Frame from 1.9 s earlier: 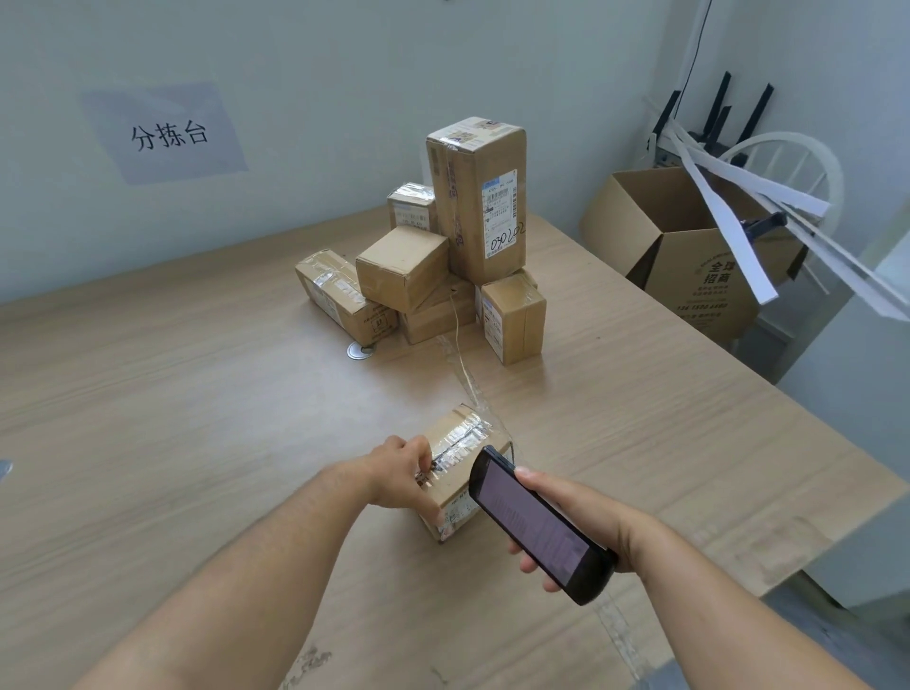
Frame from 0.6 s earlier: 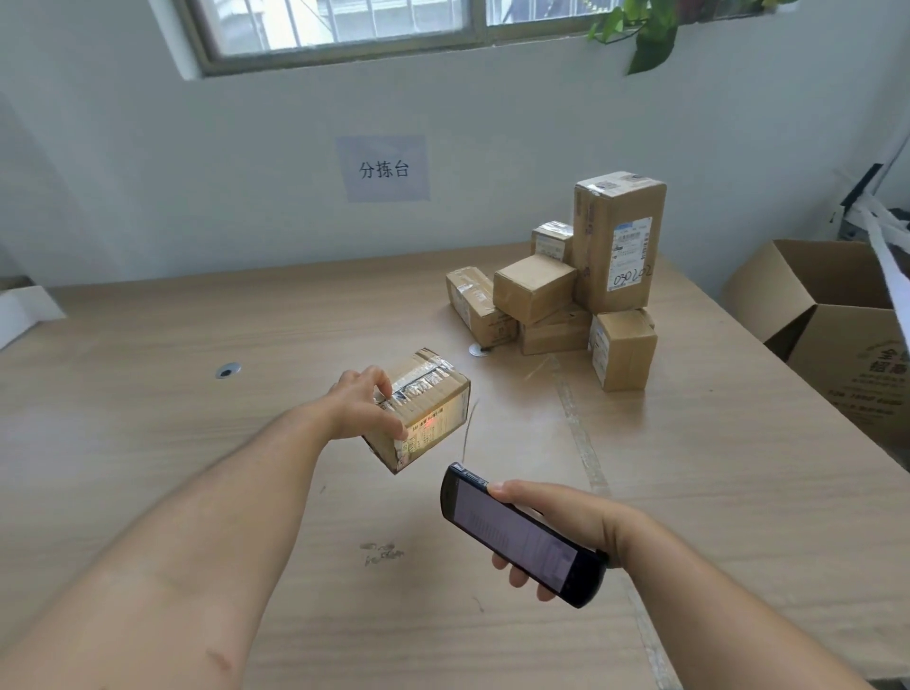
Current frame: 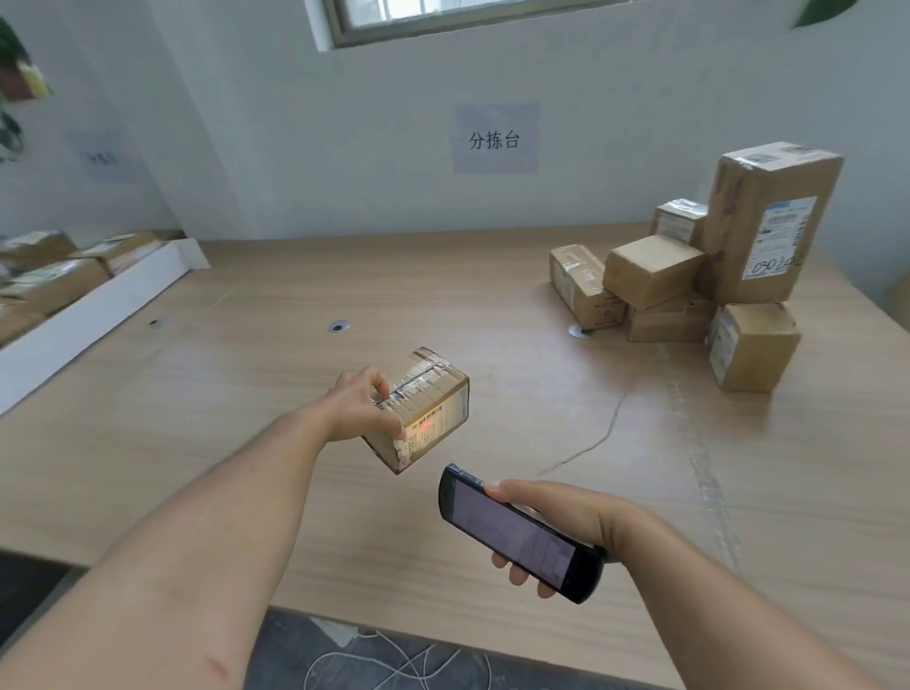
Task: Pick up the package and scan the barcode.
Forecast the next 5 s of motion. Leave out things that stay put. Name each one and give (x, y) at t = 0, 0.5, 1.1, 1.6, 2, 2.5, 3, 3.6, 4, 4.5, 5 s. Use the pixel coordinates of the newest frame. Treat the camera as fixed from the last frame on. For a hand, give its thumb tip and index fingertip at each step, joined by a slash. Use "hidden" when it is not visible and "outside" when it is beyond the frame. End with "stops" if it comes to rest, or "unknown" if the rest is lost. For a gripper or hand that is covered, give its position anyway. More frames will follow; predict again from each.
black handheld barcode scanner: (519, 534) (326, 516) (73, 572) (27, 563) (42, 538) (45, 522) (35, 520) (185, 465) (209, 458) (173, 458) (142, 485)
small taped cardboard box with red-stamped label: (418, 410) (215, 435) outside outside outside outside outside (130, 461) (154, 463) (114, 432) (84, 469)
left hand: (400, 432)/(388, 398) (163, 455)/(175, 426) outside outside outside outside outside (139, 476)/(99, 445) (180, 411)/(149, 398) (90, 396)/(69, 394) (76, 483)/(3, 463)
right hand: (488, 490)/(485, 536) (280, 483)/(297, 518) (23, 550)/(52, 595) outside/(19, 589) outside/(31, 565) outside/(32, 538) outside/(25, 534) (149, 443)/(173, 472) (181, 433)/(196, 464) (141, 433)/(160, 467) (109, 458)/(128, 492)

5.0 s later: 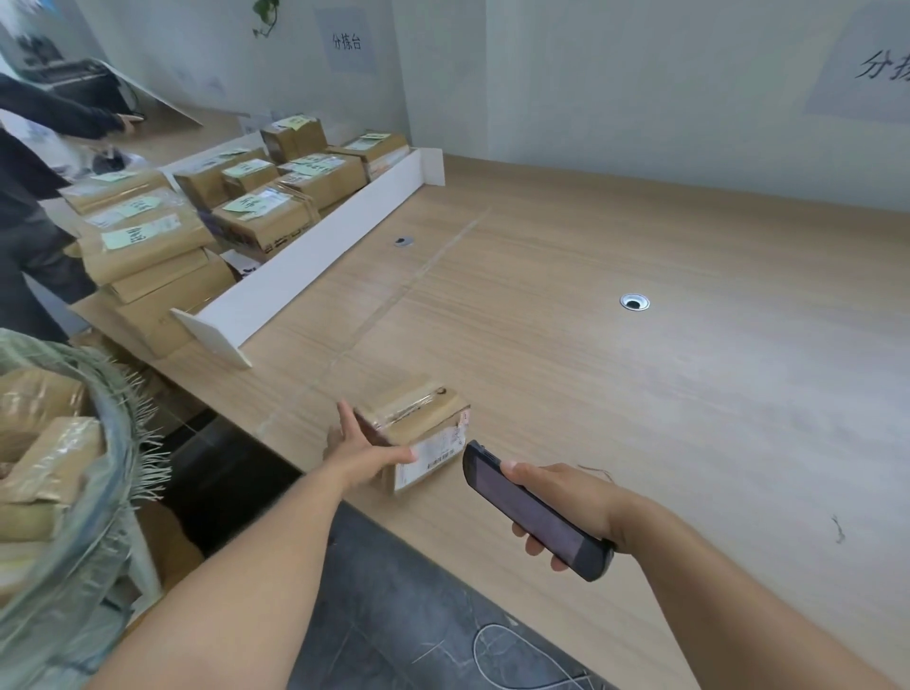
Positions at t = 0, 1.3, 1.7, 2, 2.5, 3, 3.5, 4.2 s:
black handheld barcode scanner: (537, 511) (522, 546) (527, 550) (523, 548) (512, 559) (507, 554) (520, 521) (527, 521)
small taped cardboard box with red-stamped label: (415, 432) (405, 414) (395, 420) (374, 426) (361, 421) (369, 415) (378, 427) (381, 433)
left hand: (417, 453)/(337, 397) (384, 464)/(353, 366) (370, 470)/(351, 372) (358, 465)/(341, 375) (350, 451)/(325, 372) (367, 433)/(335, 371) (360, 446)/(351, 380) (356, 449)/(355, 385)
right hand: (503, 462)/(506, 506) (477, 501)/(492, 546) (472, 515)/(505, 549) (468, 511)/(500, 550) (453, 529)/(491, 563) (449, 532)/(484, 558) (468, 487)/(498, 528) (477, 489)/(498, 524)

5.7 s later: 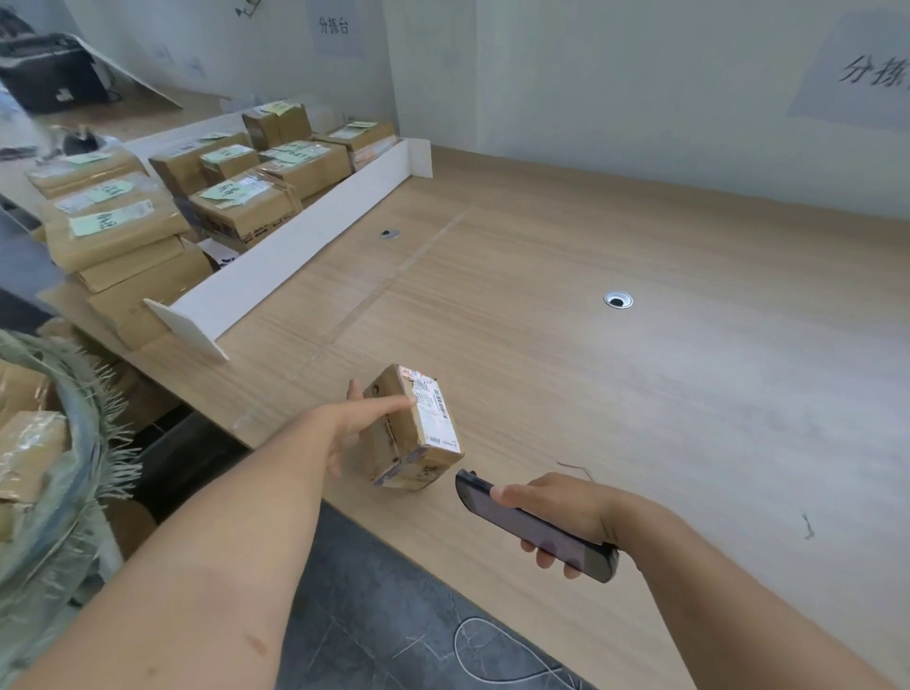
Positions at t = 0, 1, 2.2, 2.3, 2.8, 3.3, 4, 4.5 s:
black handheld barcode scanner: (536, 526) (582, 534) (540, 539) (541, 547) (569, 515) (637, 527) (642, 514) (606, 522)
small taped cardboard box with red-stamped label: (412, 427) (441, 443) (432, 376) (439, 376) (492, 380) (531, 385) (493, 391) (474, 391)
left hand: (421, 397)/(359, 383) (442, 376)/(407, 407) (424, 361)/(369, 351) (409, 321)/(368, 345) (463, 353)/(440, 359) (576, 376)/(516, 343) (522, 422)/(493, 357) (471, 419)/(468, 359)
right hand: (494, 491)/(509, 529) (542, 488)/(553, 526) (501, 501)/(514, 537) (503, 507)/(516, 542) (537, 468)/(542, 506) (606, 477)/(604, 514) (611, 468)/(608, 505) (574, 476)/(570, 508)

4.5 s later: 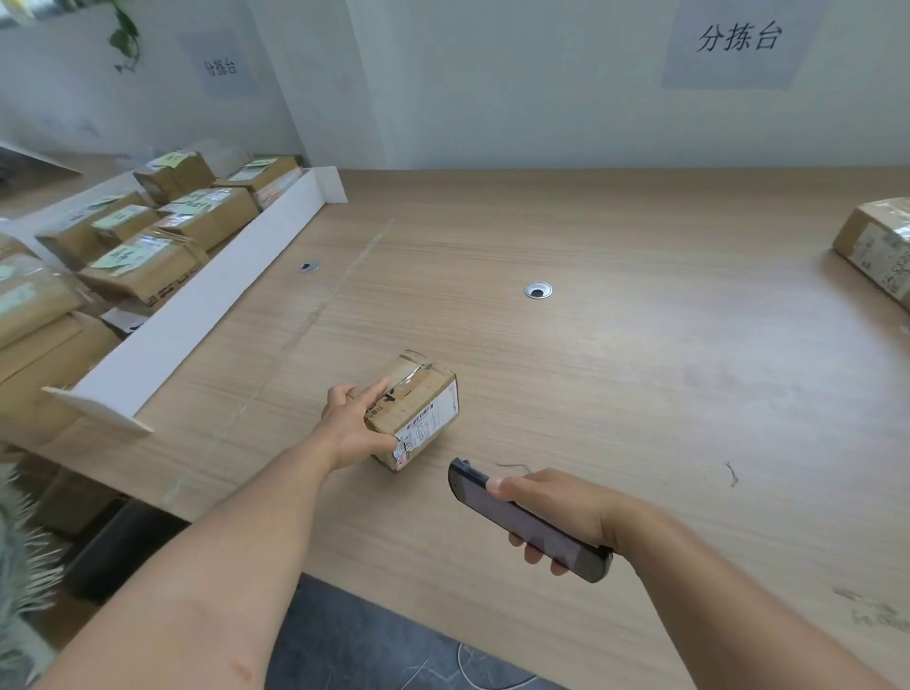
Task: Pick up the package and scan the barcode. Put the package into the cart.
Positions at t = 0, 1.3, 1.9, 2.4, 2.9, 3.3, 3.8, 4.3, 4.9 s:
black handheld barcode scanner: (529, 521) (335, 570) outside outside (46, 625) (361, 665) outside outside outside
small taped cardboard box with red-stamped label: (411, 410) (225, 484) outside outside outside outside hidden hidden hidden
left hand: (392, 444)/(387, 382) (161, 571)/(122, 488) outside outside outside (253, 489)/(252, 436) (686, 490)/(671, 453) outside outside
right hand: (489, 482)/(496, 513) (249, 561)/(305, 576) outside outside outside/(56, 632) (309, 622)/(341, 647) outside outside outside

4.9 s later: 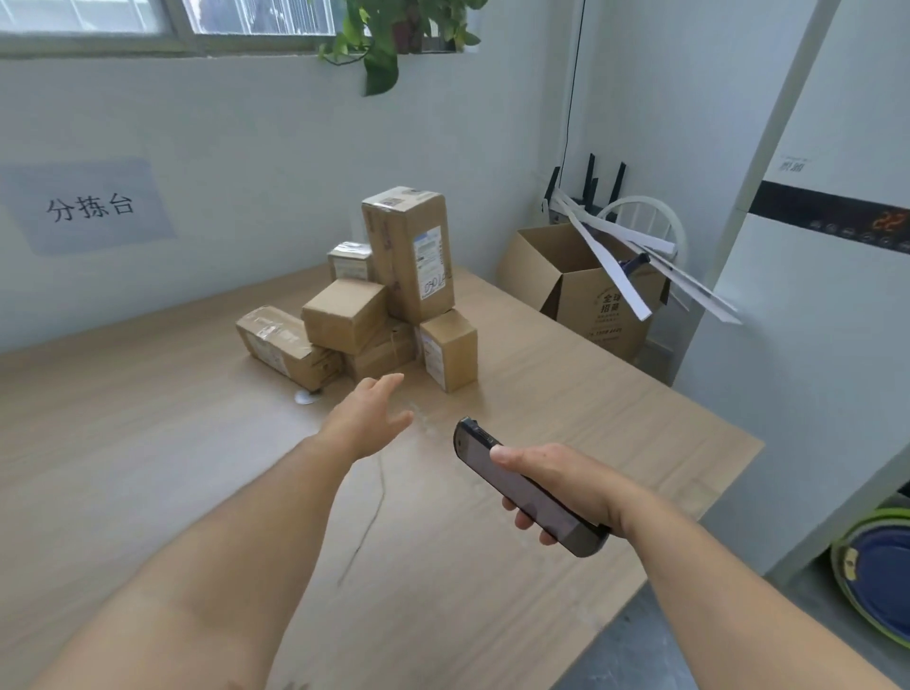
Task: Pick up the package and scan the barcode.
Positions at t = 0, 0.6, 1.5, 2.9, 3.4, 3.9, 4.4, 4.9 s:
black handheld barcode scanner: (529, 488) (592, 403) (519, 432) (501, 490) (488, 468) (479, 496) stops
small cardboard box with blue-marked label: (448, 350) (458, 352) (400, 395) (326, 513) (322, 432) (312, 507) (321, 502) (306, 495)
left hand: (413, 409)/(402, 368) (444, 346)/(484, 315) (412, 398)/(384, 388) (366, 473)/(290, 452) (328, 419)/(259, 411) (340, 516)/(241, 501) (312, 526)/(281, 471) (308, 513)/(278, 482)
right hand: (496, 449)/(498, 481) (568, 369)/(557, 404) (489, 402)/(492, 438) (462, 470)/(475, 501) (449, 450)/(458, 481) (439, 478)/(452, 510) (445, 473)/(460, 505) (442, 480)/(456, 512)

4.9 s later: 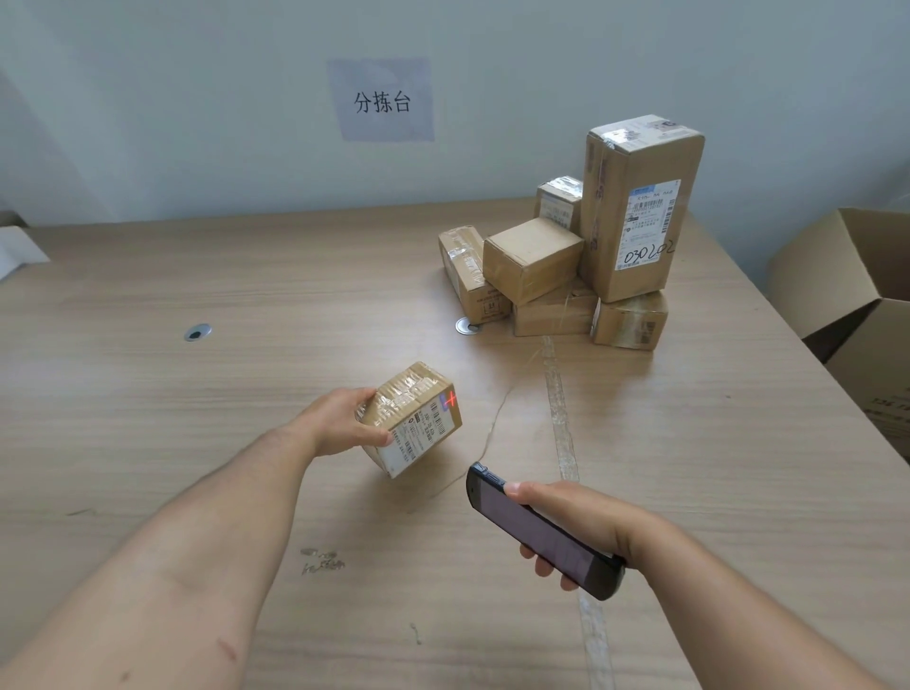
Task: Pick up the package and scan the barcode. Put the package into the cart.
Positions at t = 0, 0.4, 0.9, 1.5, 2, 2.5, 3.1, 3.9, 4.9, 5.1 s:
black handheld barcode scanner: (545, 531) (531, 584) (483, 648) outside outside outside outside outside outside outside
small cardboard box with blue-marked label: (411, 417) (377, 444) (301, 497) (17, 663) outside outside hidden hidden hidden hidden
left hand: (390, 438)/(386, 397) (356, 468)/(360, 428) (269, 535)/(256, 471) outside outside unknown
right hand: (507, 488)/(513, 525) (476, 546)/(499, 582) (415, 621)/(448, 645) outside outside outside unknown

